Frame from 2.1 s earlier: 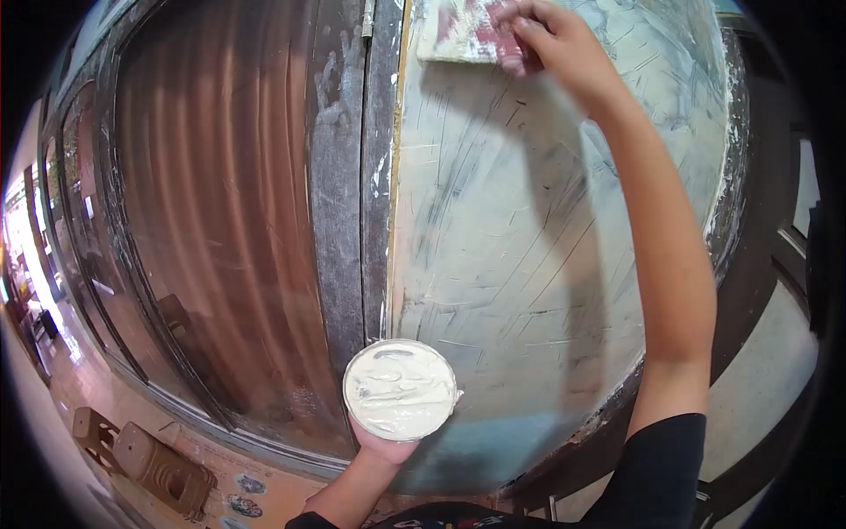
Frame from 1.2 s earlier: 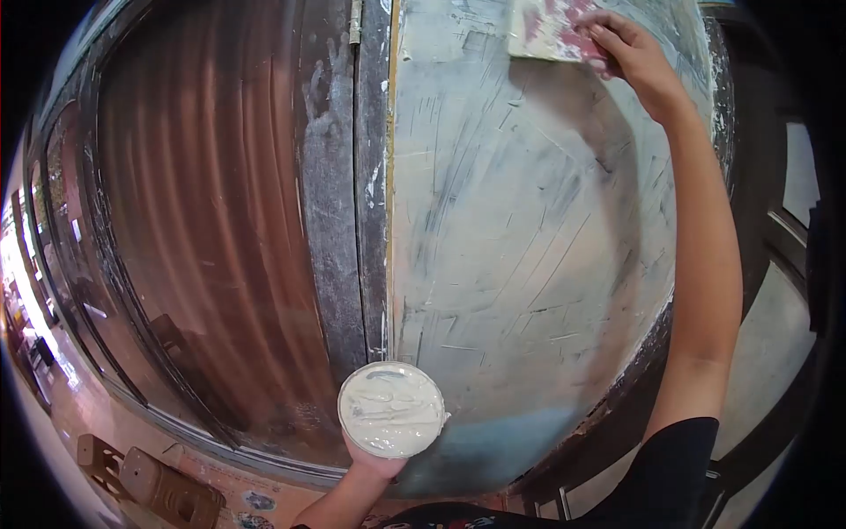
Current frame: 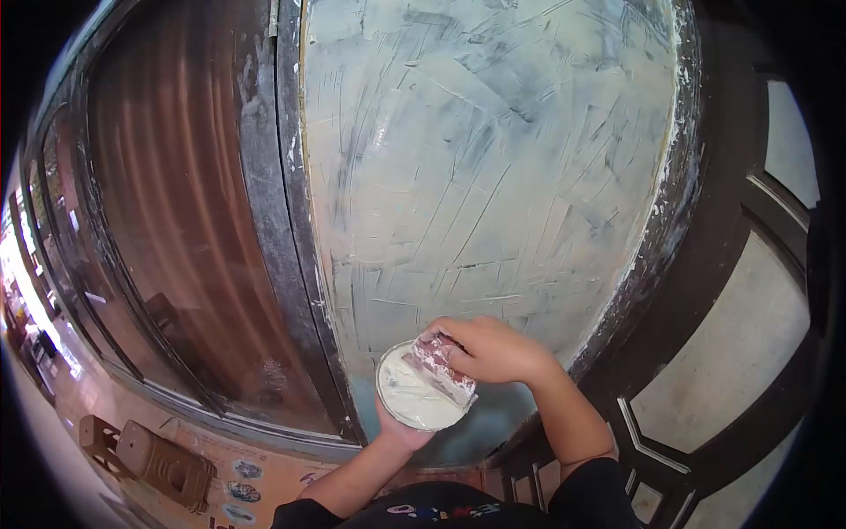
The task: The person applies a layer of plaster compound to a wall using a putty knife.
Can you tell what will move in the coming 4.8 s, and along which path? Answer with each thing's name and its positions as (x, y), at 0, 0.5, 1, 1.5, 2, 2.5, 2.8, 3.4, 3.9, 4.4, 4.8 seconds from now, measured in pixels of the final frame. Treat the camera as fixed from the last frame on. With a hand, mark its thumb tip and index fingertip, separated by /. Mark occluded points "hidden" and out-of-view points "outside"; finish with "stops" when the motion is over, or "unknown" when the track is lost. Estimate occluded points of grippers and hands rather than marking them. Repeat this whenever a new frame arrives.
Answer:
round tub of white plaster: (420, 387) (397, 373) (426, 372) (394, 376) (388, 376) (400, 372) (421, 377) (488, 397) (480, 402) (441, 391) (427, 392)
red putty knife: (444, 366) (457, 340) (508, 296) outside (548, 7) (580, 43) (556, 199) (511, 378) (516, 383) (485, 349) (501, 244)
left hand: (388, 365)/(430, 344) (357, 367)/(390, 340) (380, 365)/(417, 336) (348, 369)/(386, 339) (343, 361)/(384, 336) (360, 358)/(401, 335) (379, 362)/(421, 340) (459, 378)/(494, 362) (452, 392)/(480, 371) (407, 379)/(443, 356) unknown
right hand: (451, 354)/(431, 337) (478, 343)/(469, 341) (520, 322)/(519, 314) outside (574, 2)/(567, 3) (599, 42)/(590, 38) (583, 201)/(571, 188) (530, 372)/(519, 367) (535, 386)/(523, 376) (501, 357)/(500, 357) (520, 251)/(517, 252)

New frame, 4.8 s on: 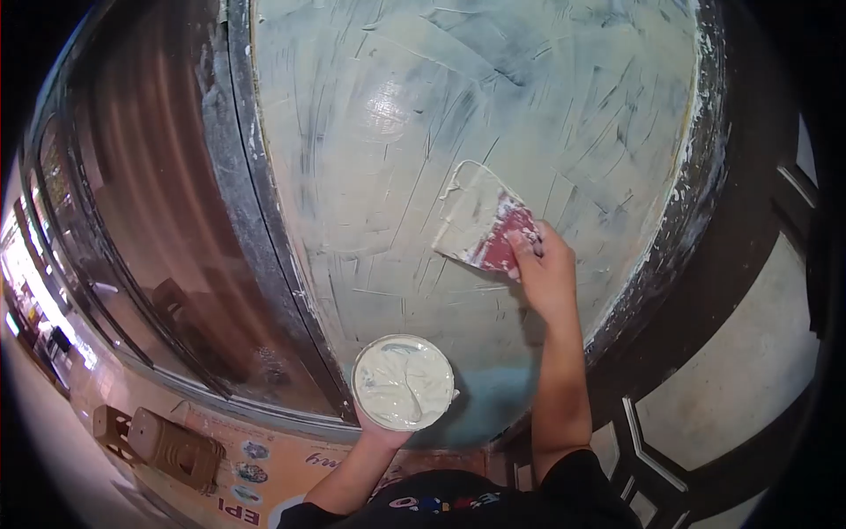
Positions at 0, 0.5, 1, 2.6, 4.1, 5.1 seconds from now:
round tub of white plaster: (410, 391) (393, 391) (379, 393) hidden (452, 414) hidden
red putty knife: (492, 230) (518, 261) (527, 264) (491, 318) (549, 310) (498, 372)
right hand: (513, 239)/(512, 239) (537, 266)/(535, 258) (544, 281)/(541, 274) (509, 325)/(506, 325) (562, 329)/(553, 324) (510, 378)/(500, 379)

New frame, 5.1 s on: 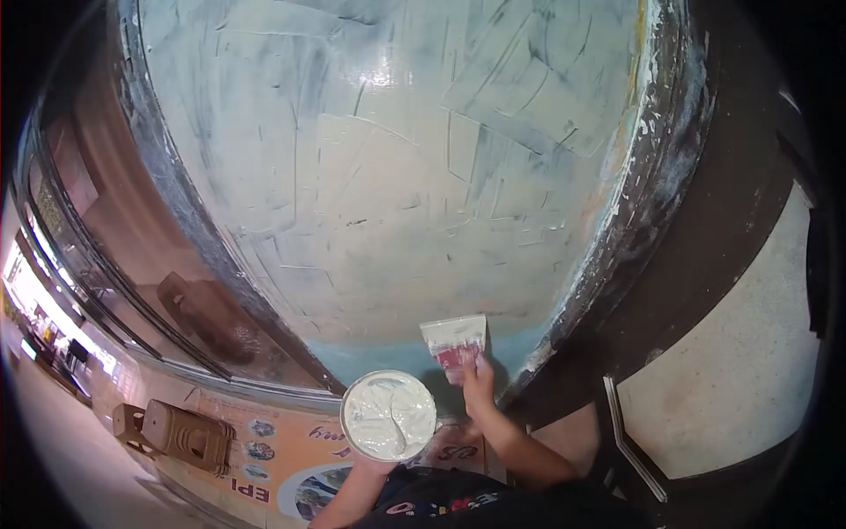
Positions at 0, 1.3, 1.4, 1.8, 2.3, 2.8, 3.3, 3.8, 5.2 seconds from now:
round tub of white plaster: hidden (329, 369) (328, 368) (320, 360) (306, 348) (306, 354) (312, 359) (318, 363) (316, 376)
red putty knife: (456, 344) (319, 333) (318, 336) (319, 337) (314, 114) (335, 70) outside outside outside
right hand: (469, 351)/(461, 352) (337, 336)/(323, 297) (336, 339)/(318, 300) (333, 341)/(333, 315) (340, 96)/(352, 73) (354, 35)/(356, 18) outside outside outside

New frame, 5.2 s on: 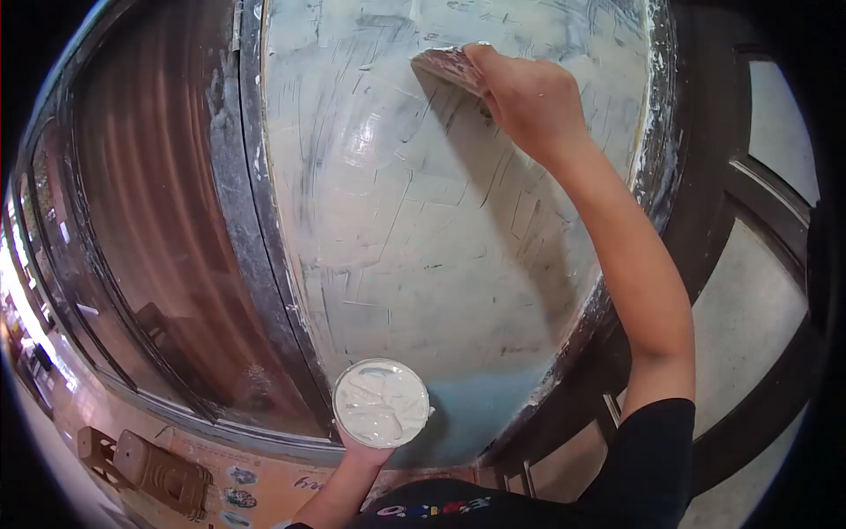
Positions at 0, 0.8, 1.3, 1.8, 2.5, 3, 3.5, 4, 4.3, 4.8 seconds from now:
round tub of white plaster: (381, 403) (367, 425) (376, 424) (383, 420) (367, 418) (398, 410) (428, 401) (470, 399) (474, 386) (445, 383)
red putty knife: (451, 70) (490, 93) (537, 49) (538, 26) (434, 39) (558, 43) (472, 320) (484, 376) (493, 356) (458, 353)
left hand: (340, 390)/(377, 367) (325, 414)/(360, 390) (336, 412)/(373, 388) (341, 409)/(379, 385) (326, 406)/(363, 385) unknown
right hand: (485, 71)/(474, 61) (519, 65)/(521, 48) (551, 44)/(559, 27) (553, 17)/(558, 4) (482, 4)/outside (586, 32)/(602, 30) (494, 299)/(492, 280) (489, 374)/(488, 356) (507, 349)/(502, 326) (470, 341)/(467, 323)

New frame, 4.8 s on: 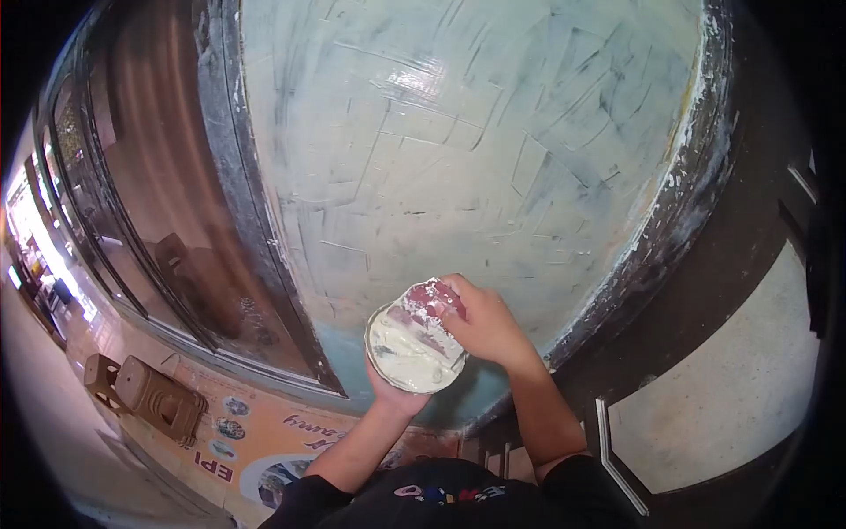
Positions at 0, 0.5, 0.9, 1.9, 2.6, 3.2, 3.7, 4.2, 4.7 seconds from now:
round tub of white plaster: (414, 348) (343, 312) (322, 312) (291, 324) (307, 329) (312, 331) (316, 332) (302, 335) (301, 343)
red putty knife: (428, 317) (410, 222) outside outside outside outside outside outside outside
left hand: (372, 334)/(404, 309) (301, 296)/(344, 269) (285, 293)/(326, 271) (262, 303)/(301, 289) (277, 306)/(315, 294) unknown
right hand: (444, 306)/(446, 285) (435, 225)/(451, 205) outside unknown

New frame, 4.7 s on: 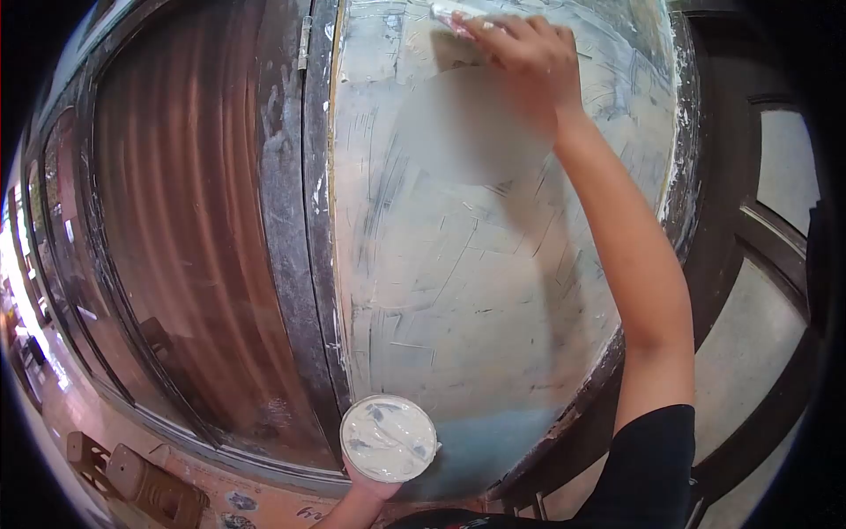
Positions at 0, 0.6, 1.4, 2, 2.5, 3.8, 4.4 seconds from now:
round tub of white plaster: (389, 438) (372, 441) (370, 432) (367, 433) (394, 447) (489, 450) (473, 444)
red putty knife: (460, 20) (418, 129) (400, 95) (498, 106) (463, 390) (514, 432) (526, 429)
left hand: (349, 424)/(386, 404) (333, 430)/(368, 408) (335, 415)/(370, 400) (333, 414)/(369, 401) (360, 429)/(398, 418) (458, 443)/(483, 421) (439, 436)/(469, 414)
right hand: (488, 52)/(466, 40) (437, 154)/(418, 143) (436, 85)/(454, 72) (522, 104)/(535, 95) (506, 374)/(506, 365) (525, 434)/(518, 430) (547, 441)/(538, 426)

